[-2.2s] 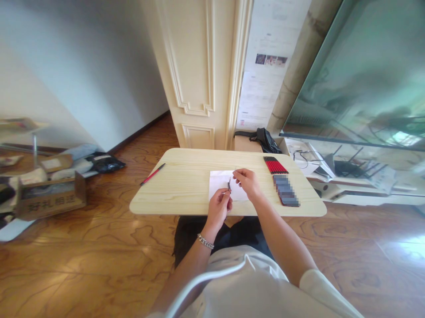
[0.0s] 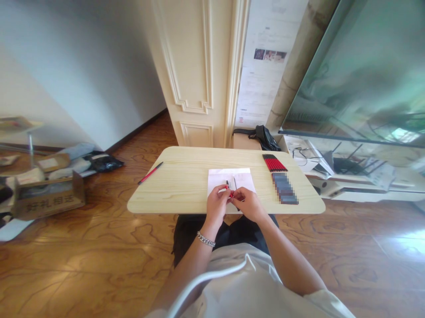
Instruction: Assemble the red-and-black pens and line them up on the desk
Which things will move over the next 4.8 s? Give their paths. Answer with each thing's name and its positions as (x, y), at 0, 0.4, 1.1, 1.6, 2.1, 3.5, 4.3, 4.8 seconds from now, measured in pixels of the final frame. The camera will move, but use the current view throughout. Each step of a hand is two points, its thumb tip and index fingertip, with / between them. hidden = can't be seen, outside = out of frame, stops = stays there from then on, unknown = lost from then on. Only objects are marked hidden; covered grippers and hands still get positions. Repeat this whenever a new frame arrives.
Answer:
red pen barrel: (232, 196) (241, 183) (240, 182) (241, 182) (234, 189) (234, 190) (247, 184) (245, 186)
left hand: (231, 188)/(228, 186) (231, 191)/(228, 187) (227, 190)/(224, 188) (228, 190)/(226, 188) (236, 185)/(238, 192) (235, 186)/(236, 192) (231, 184)/(230, 186) (215, 185)/(214, 185)
right hand: (231, 200)/(233, 198) (241, 185)/(241, 184) (241, 183)/(242, 186) (241, 183)/(244, 186) (238, 186)/(237, 192) (243, 179)/(240, 179) (249, 185)/(247, 182) (257, 181)/(255, 183)

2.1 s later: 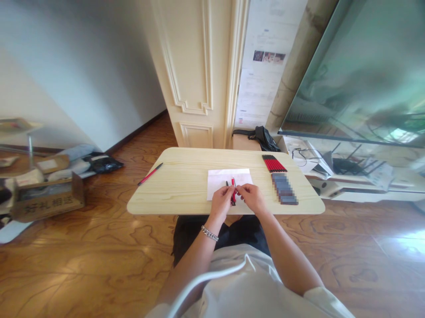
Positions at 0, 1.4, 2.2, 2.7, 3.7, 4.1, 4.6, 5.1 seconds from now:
red pen barrel: (234, 190) (233, 191) (247, 184) (245, 186) (247, 182) (233, 183) (229, 185) (232, 187)
left hand: (235, 185)/(237, 193) (234, 186)/(236, 192) (230, 185)/(229, 186) (215, 185)/(214, 185) (218, 188)/(216, 186) (237, 188)/(237, 184) (234, 190)/(233, 185) (235, 191)/(236, 187)
right hand: (237, 186)/(236, 193) (242, 179)/(239, 179) (248, 186)/(247, 182) (256, 182)/(254, 183) (245, 174)/(246, 180) (236, 177)/(233, 179) (243, 186)/(240, 186) (241, 178)/(237, 176)

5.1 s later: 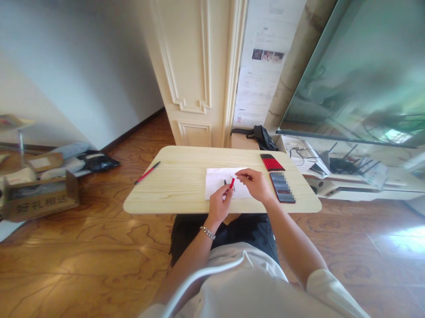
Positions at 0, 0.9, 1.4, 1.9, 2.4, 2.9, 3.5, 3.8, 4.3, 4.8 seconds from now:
thin pen refill: (234, 186) (234, 186) (234, 186) (235, 182) (234, 165) (229, 175) stops
right hand: (240, 177)/(236, 174) (237, 181)/(234, 180) (236, 180)/(236, 182) (234, 177)/(235, 181) (241, 157)/(242, 156) (232, 173)/(231, 176) (231, 173)/(230, 175) (230, 176)/(231, 177) (230, 182)/(232, 185) (240, 163)/(237, 160)

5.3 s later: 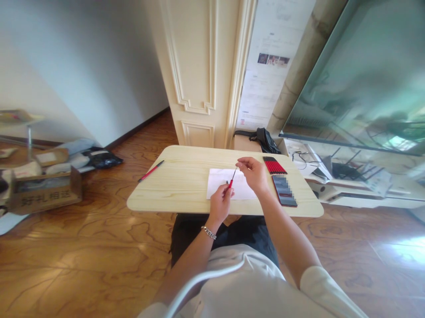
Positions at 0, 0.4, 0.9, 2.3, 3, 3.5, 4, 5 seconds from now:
black pen grip tip: (227, 182) (227, 182) hidden (235, 174) (237, 177) stops
right hand: (239, 163)/(238, 161) (235, 173)/(233, 167) (228, 189)/(230, 187) (236, 172)/(235, 167) (239, 171)/(238, 169) (238, 171)/(237, 173) (242, 169)/(236, 172) (240, 172)/(238, 174)

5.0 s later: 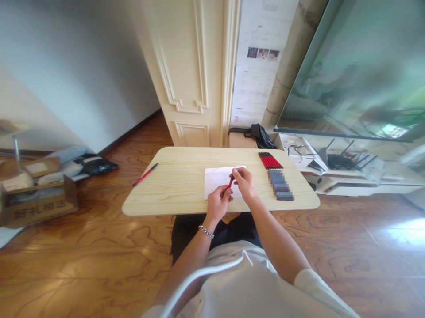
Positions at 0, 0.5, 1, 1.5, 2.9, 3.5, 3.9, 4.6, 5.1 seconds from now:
red pen barrel: (230, 184) (230, 184) (230, 185) (229, 184) (256, 182) (249, 178) (251, 177) (244, 175) (242, 179)
black pen grip tip: (233, 176) (232, 176) (233, 178) (232, 174) (244, 194) (239, 184) (241, 185) (233, 178) (230, 181)
left hand: (231, 189)/(232, 188) (231, 189)/(232, 188) (231, 190)/(232, 189) (231, 189)/(230, 186) (216, 191)/(218, 188) (223, 194)/(225, 191) stops
right hand: (234, 169)/(233, 172) (235, 169)/(232, 172) (234, 170)/(233, 175) (236, 172)/(232, 174) (263, 172)/(258, 177) (260, 164)/(250, 173) (262, 162)/(253, 171) (254, 163)/(242, 173) (233, 179)/(233, 181)

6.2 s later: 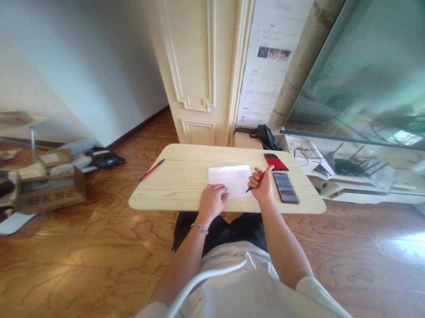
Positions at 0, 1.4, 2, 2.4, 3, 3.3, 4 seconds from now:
red pen barrel: (260, 179) (234, 180) (262, 166) (261, 166) (269, 163) stops
black pen grip tip: (249, 189) (219, 171) (256, 157) (255, 158) (266, 156) stops
left hand: (227, 194)/(230, 191) (229, 175)/(227, 177) (236, 184)/(234, 180) (236, 187)/(235, 185) (235, 189)/(235, 186) (234, 188)/(234, 186) (159, 170)/(157, 168)
right hand: (271, 165)/(258, 170) (243, 186)/(242, 184) (264, 168)/(263, 169) (265, 169)/(265, 170) (273, 168)/(272, 167) (270, 166)/(270, 167) (239, 186)/(238, 185)

